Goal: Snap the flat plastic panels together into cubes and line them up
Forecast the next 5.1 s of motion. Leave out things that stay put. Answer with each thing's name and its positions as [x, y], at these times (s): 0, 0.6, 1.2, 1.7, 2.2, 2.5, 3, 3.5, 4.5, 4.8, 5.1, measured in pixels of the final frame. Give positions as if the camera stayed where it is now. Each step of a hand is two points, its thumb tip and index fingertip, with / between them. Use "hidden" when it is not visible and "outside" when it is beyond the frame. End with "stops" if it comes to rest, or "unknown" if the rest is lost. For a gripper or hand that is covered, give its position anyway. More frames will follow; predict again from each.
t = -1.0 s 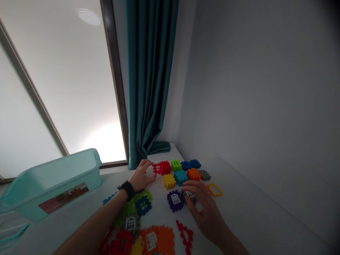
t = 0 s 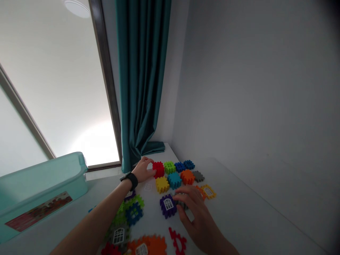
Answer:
red cross-window panel: hidden hidden hidden hidden hidden outside outside outside outside [54, 254] outside
left hand: [155, 171]/[155, 165] [155, 172]/[155, 166] [154, 173]/[154, 162] [145, 192]/[150, 176] [107, 223]/[116, 210] [72, 248]/[81, 240] outside outside outside/[64, 247] [55, 248]/[63, 240] outside/[74, 237]
right hand: [181, 207]/[174, 202] [180, 207]/[173, 204] [179, 208]/[172, 204] [169, 216]/[161, 214] [134, 245]/[123, 250] outside outside outside outside outside outside

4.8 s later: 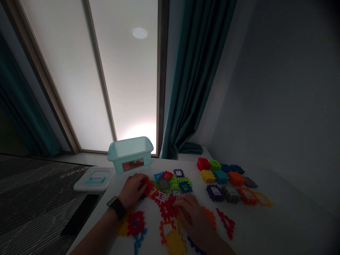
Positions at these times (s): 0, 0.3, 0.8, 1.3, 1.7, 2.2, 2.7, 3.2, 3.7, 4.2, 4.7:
red cross-window panel: [147, 186] [148, 189] [152, 190] [161, 194] [168, 200] [163, 194] [160, 201] stops
left hand: [146, 184]/[148, 182] [152, 196]/[153, 183] [151, 201]/[156, 186] [159, 205]/[165, 189] [167, 213]/[171, 196] [163, 204]/[166, 190] [166, 213]/[168, 191] [166, 208]/[166, 194] [165, 207]/[167, 192] [161, 200]/[165, 196] [161, 203]/[166, 199]
right hand: [181, 209]/[174, 211] [180, 209]/[174, 211] [180, 209]/[174, 211] [180, 209]/[173, 202] [176, 211]/[171, 196] [182, 212]/[176, 196] [182, 214]/[176, 200] [180, 210]/[174, 195] [180, 210]/[173, 200] stops

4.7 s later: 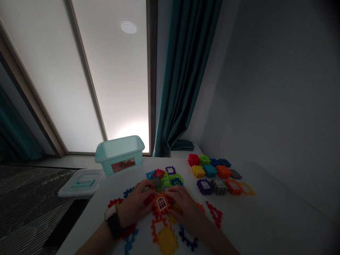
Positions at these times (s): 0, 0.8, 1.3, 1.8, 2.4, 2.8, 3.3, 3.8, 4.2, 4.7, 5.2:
orange panel with white window: [161, 203] [164, 199] [162, 199] [163, 203] [163, 202] [164, 202] [162, 203] [163, 199] [169, 198] [191, 200] [231, 193]
left hand: [152, 202]/[157, 197] [157, 210]/[159, 193] [157, 208]/[158, 192] [158, 197]/[156, 204] [159, 196]/[157, 205] [159, 198]/[159, 204] [162, 210]/[161, 205] [161, 211]/[157, 192] [168, 209]/[164, 192] [190, 211]/[185, 195] [214, 206]/[215, 198]
right hand: [170, 209]/[163, 196] [175, 206]/[170, 195] [173, 204]/[169, 194] [170, 199]/[171, 205] [170, 198]/[170, 202] [169, 199]/[167, 203] [172, 204]/[165, 202] [168, 208]/[164, 197] [173, 206]/[171, 198] [198, 208]/[194, 202] [236, 201]/[231, 193]

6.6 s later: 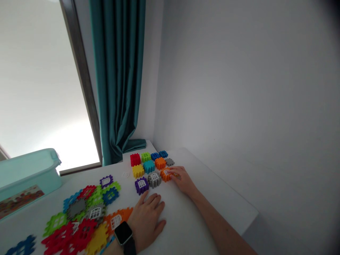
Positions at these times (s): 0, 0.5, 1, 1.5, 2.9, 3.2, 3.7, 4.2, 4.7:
solid yellow panel: outside outside outside outside outside outside outside [36, 254] [34, 249]
dark blue cross-window panel: [21, 248] [21, 248] [21, 248] [21, 248] [21, 248] [21, 248] [23, 237] outside outside
left hand: [166, 222]/[166, 208] [166, 221]/[167, 208] [165, 220]/[166, 209] [146, 210]/[149, 203] outside outside outside outside outside/[27, 253]
right hand: [171, 175]/[167, 172] [170, 176]/[166, 173] [172, 176]/[167, 174] [156, 189]/[150, 187] [93, 228]/[90, 219] stops

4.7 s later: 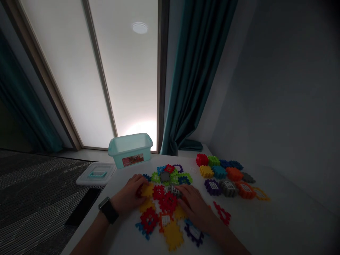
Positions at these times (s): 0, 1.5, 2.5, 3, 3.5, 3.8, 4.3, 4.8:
solid yellow panel: [147, 191] [175, 190] stops
left hand: [143, 200]/[148, 190] [169, 193]/[169, 194] [166, 186]/[166, 193] [168, 200]/[169, 186] [170, 199]/[169, 187] [171, 199]/[168, 186] [168, 197]/[171, 185] [165, 188]/[167, 187]
right hand: [179, 199]/[174, 189] [183, 198]/[181, 193] [182, 201]/[177, 190] stops

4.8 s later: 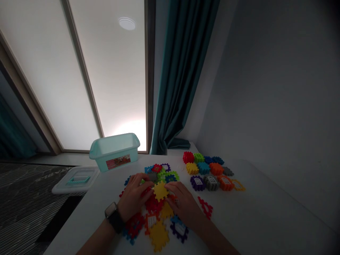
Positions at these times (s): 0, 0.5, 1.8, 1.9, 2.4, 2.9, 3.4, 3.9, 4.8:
solid yellow panel: [160, 191] [159, 192] [162, 199] [161, 199] [163, 195] [159, 190] [161, 192] [168, 177] [192, 165]
left hand: [151, 189]/[153, 187] [150, 186]/[153, 187] [155, 191]/[155, 198] [155, 190]/[154, 198] [158, 195]/[158, 200] [153, 200]/[154, 188] [152, 201]/[156, 188] [163, 185]/[164, 173] [191, 170]/[188, 164]
right hand: [169, 198]/[163, 189] [168, 198]/[163, 196] [168, 192]/[168, 196] [168, 191]/[168, 197] [172, 195]/[168, 196] [170, 200]/[165, 195] [171, 199]/[164, 193] [186, 182]/[180, 175] [221, 174]/[217, 168]

